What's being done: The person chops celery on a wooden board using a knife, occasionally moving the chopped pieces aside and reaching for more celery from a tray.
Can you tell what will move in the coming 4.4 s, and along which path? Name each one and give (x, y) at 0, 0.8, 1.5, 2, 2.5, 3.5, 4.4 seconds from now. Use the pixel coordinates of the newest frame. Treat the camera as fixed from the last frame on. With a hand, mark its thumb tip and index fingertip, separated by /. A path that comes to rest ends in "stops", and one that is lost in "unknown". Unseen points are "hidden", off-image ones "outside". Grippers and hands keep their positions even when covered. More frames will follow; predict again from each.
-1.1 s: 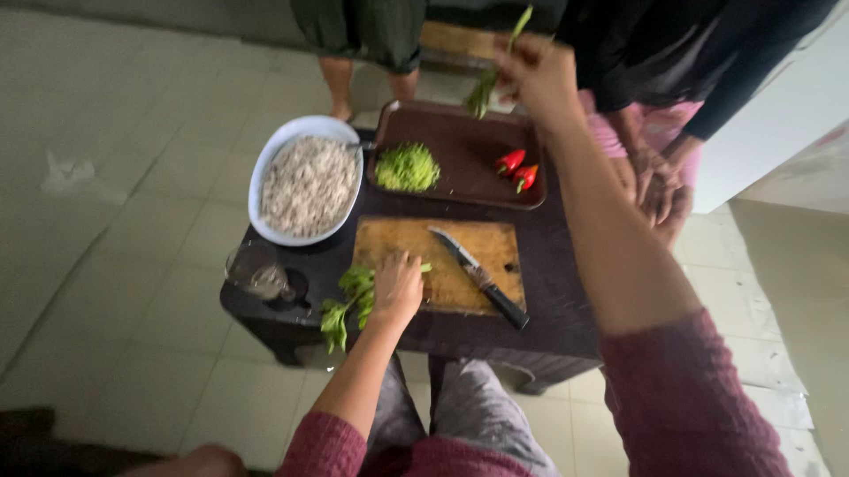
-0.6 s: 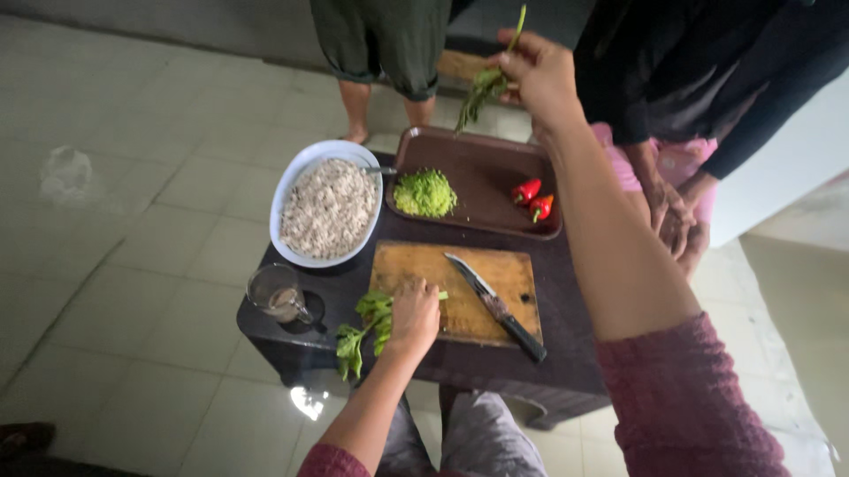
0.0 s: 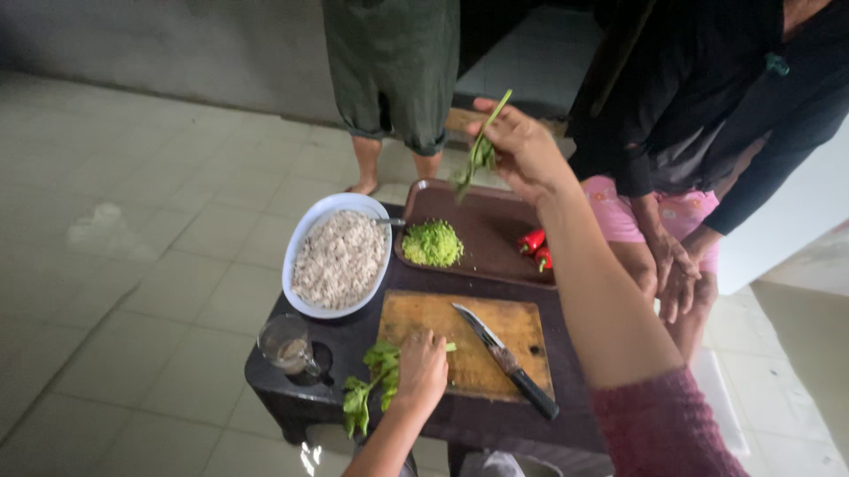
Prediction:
single leafy celery sprig: (480, 146) (455, 142) (478, 107) hidden hidden hidden hidden
black-handled knife: (505, 360) (505, 360) (505, 360) (505, 360) (493, 350) (472, 370) (467, 369)
right hand: (489, 127)/(479, 105) (460, 120)/(450, 100) (484, 91)/(491, 83) (494, 162)/(493, 155) (497, 361)/(498, 340) (491, 401)/(481, 357) (485, 403)/(480, 358)

